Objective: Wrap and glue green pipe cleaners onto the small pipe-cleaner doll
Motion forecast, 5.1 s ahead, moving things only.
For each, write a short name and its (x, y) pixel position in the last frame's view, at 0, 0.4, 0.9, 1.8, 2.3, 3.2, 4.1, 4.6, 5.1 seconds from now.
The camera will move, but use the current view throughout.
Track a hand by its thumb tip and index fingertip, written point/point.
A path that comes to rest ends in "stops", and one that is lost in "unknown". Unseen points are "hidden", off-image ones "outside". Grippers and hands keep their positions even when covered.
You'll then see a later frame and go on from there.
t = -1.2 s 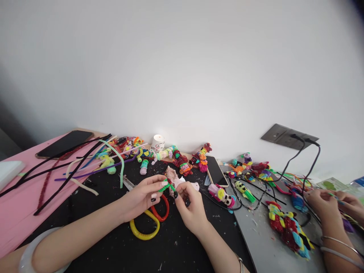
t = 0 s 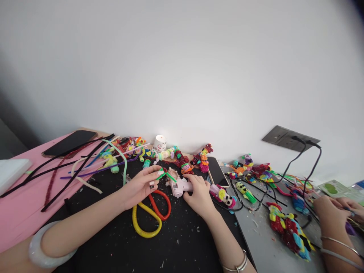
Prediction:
small green pipe-cleaner doll: (167, 175) (165, 173) (165, 176) (162, 177) (162, 177) (162, 178) (162, 178) (165, 186) (168, 194)
pale pink hot glue gun: (179, 184) (188, 174) (191, 177) (186, 183) (187, 183) (187, 183) (187, 177) (177, 181) (177, 181)
left hand: (161, 173)/(162, 168) (161, 172)/(161, 167) (164, 170)/(160, 172) (163, 168)/(159, 174) (162, 168)/(158, 174) (161, 170)/(159, 176) (161, 169)/(158, 175) (166, 177)/(161, 182) (169, 186)/(163, 193)
right hand: (189, 192)/(183, 177) (189, 182)/(187, 175) (187, 184)/(186, 174) (184, 191)/(178, 179) (184, 191)/(180, 182) (183, 190)/(180, 181) (188, 185)/(186, 178) (174, 199)/(178, 190) (179, 194)/(179, 200)

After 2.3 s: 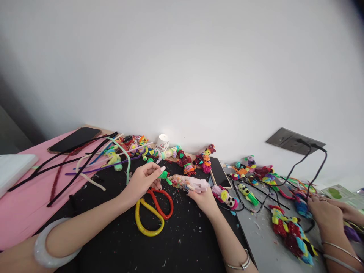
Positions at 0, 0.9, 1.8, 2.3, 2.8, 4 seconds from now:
small green pipe-cleaner doll: (165, 177) (165, 178) (165, 178) (169, 186) (171, 193) (172, 199)
pale pink hot glue gun: (189, 184) (190, 183) (189, 177) (180, 180) stops
left hand: (166, 168)/(162, 173) (165, 170)/(162, 175) (165, 168)/(162, 175) (169, 177)/(164, 181) (172, 186)/(166, 193) (177, 188)/(174, 197)
right hand: (186, 191)/(182, 182) (186, 190)/(183, 181) (190, 185)/(189, 178) (177, 199)/(181, 190) (182, 194)/(182, 200) (181, 190)/(182, 200)

